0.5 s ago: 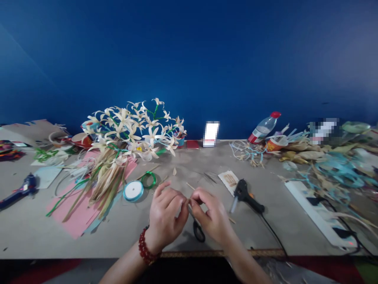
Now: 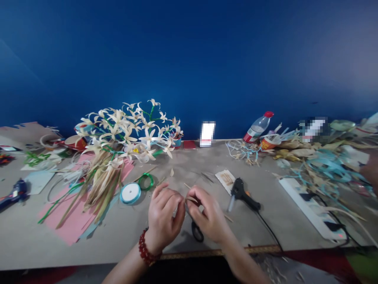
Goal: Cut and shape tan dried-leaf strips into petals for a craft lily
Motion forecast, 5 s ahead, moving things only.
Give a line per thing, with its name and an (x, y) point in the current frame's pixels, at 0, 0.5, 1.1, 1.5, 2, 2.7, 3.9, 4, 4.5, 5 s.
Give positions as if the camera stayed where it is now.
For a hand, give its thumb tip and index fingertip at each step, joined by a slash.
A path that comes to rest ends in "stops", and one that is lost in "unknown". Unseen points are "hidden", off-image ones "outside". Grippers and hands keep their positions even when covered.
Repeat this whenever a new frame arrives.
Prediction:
small tan dried-leaf petal: (187, 199) (184, 196) (185, 199) (190, 199) (182, 200) (194, 205) (200, 206) (195, 205) (197, 200) (207, 202)
left hand: (180, 200)/(186, 205) (177, 198)/(182, 203) (179, 200)/(183, 208) (180, 201)/(184, 208) (177, 199)/(180, 205) (190, 205)/(189, 206) (178, 199)/(183, 196) (189, 205)/(194, 202) (179, 204)/(183, 204) (179, 196)/(183, 201)
right hand: (190, 202)/(191, 207) (200, 202)/(196, 201) (202, 197)/(199, 194) (201, 197)/(201, 202) (207, 194)/(206, 199) (197, 200)/(194, 206) (202, 204)/(203, 209) (200, 205)/(200, 210) (203, 202)/(203, 208) (207, 201)/(206, 205)

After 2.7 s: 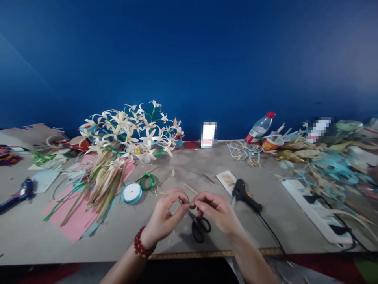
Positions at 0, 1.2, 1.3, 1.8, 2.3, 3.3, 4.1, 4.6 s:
small tan dried-leaf petal: (193, 205) (199, 205) (193, 205) (195, 200) (206, 202) (195, 208) (169, 166) hidden
tan dried-leaf strip: hidden hidden hidden hidden hidden (169, 195) (169, 195) (158, 193)
left hand: (189, 205)/(188, 206) (177, 199)/(182, 196) (188, 205)/(193, 203) (179, 205)/(183, 205) (178, 197)/(182, 201) (191, 210)/(190, 214) (168, 169)/(170, 173) (153, 188)/(155, 188)
right hand: (197, 200)/(194, 206) (202, 204)/(202, 210) (200, 205)/(199, 210) (202, 203)/(202, 208) (206, 201)/(205, 205) (203, 207)/(196, 200) (213, 214)/(208, 212) (214, 215)/(210, 213)

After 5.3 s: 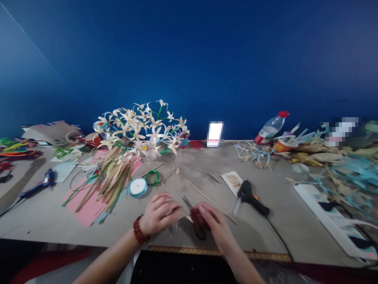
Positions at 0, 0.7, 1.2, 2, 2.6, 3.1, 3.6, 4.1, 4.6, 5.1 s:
tan dried-leaf strip: (186, 215) (189, 203) (190, 208) (190, 199) (188, 196) (192, 194) (193, 197) (193, 203) (194, 200) (193, 199)
left hand: (175, 211)/(181, 212) (184, 218)/(181, 225) (183, 221)/(184, 223) (187, 212)/(185, 216) (186, 204)/(185, 209) (190, 203)/(190, 210) stops
right hand: (200, 207)/(194, 214) (187, 209)/(189, 220) (186, 209)/(191, 214) (196, 209)/(197, 218) (208, 228)/(211, 228) (201, 234)/(201, 236) (200, 228)/(200, 233) (200, 226)/(204, 235) (199, 232)/(202, 236) (197, 228)/(201, 235)

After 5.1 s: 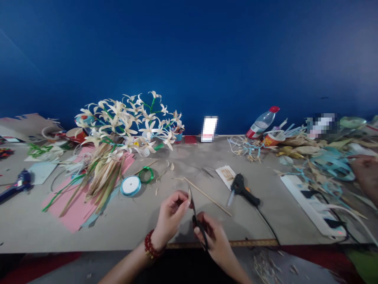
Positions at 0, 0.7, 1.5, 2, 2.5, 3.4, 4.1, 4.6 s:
black-handled scissors: (197, 219) (196, 216) (202, 213) (198, 217) (193, 215) (195, 213) (217, 194) (212, 195)
tan dried-leaf strip: (190, 196) (190, 194) (189, 197) (185, 190) (183, 187) (185, 187) (194, 204) (189, 205)
left hand: (189, 200)/(189, 208) (189, 198)/(190, 206) (189, 200)/(188, 207) (186, 196)/(184, 198) (185, 192)/(183, 196) (186, 191)/(186, 197) (193, 208)/(191, 214) (191, 204)/(188, 205)
right hand: (194, 225)/(198, 231) (195, 222)/(198, 229) (199, 219)/(206, 227) (198, 232)/(197, 231) (191, 228)/(194, 228) (191, 224)/(200, 227) (201, 210)/(202, 201) (194, 208)/(201, 200)

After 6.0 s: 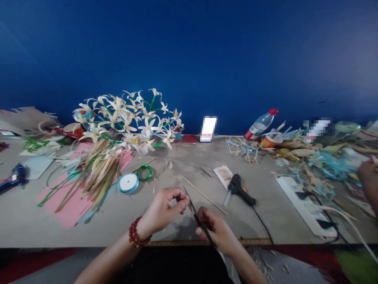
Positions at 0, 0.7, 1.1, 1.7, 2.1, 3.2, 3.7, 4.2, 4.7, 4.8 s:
tan dried-leaf strip: (188, 203) (188, 207) (185, 196) (184, 193) (182, 190) (182, 199) (196, 195) (193, 202) stops
left hand: (188, 201)/(186, 210) (188, 202)/(184, 211) (186, 197)/(184, 200) (185, 195)/(183, 200) (183, 194)/(180, 198) (180, 193)/(182, 200) (183, 198)/(181, 198) (178, 195)/(180, 197) stops
right hand: (195, 228)/(202, 226) (194, 229)/(205, 228) (198, 222)/(195, 218) (193, 227)/(193, 225) (193, 228)/(195, 227) (199, 221)/(202, 217) (199, 198)/(199, 208) (195, 202)/(199, 213) stops

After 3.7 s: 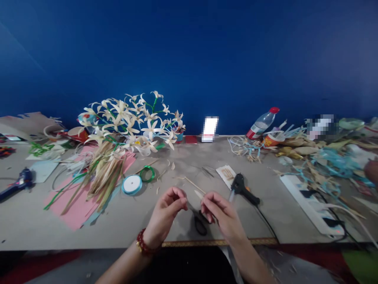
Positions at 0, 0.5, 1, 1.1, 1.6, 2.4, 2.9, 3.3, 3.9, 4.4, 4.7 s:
tan dried-leaf strip: (199, 195) (197, 202) (195, 204) (195, 203) (196, 200) (195, 207) (192, 204) (193, 206) (199, 203) stops
left hand: (186, 199)/(184, 199) (182, 195)/(183, 197) (186, 198)/(184, 200) (184, 196)/(184, 198) (173, 198)/(175, 203) (188, 204)/(193, 206) (189, 204)/(191, 208) (183, 199)/(185, 201) (181, 199)/(186, 201) (187, 200)/(189, 206) (198, 207)/(200, 209)
right hand: (203, 198)/(203, 208) (199, 202)/(203, 213) (199, 203)/(202, 214) (199, 203)/(202, 214) (201, 202)/(203, 212) (201, 200)/(199, 213) (196, 207)/(195, 210) (200, 207)/(199, 209) (205, 205)/(202, 207) (208, 207)/(205, 208) (205, 205)/(203, 207)

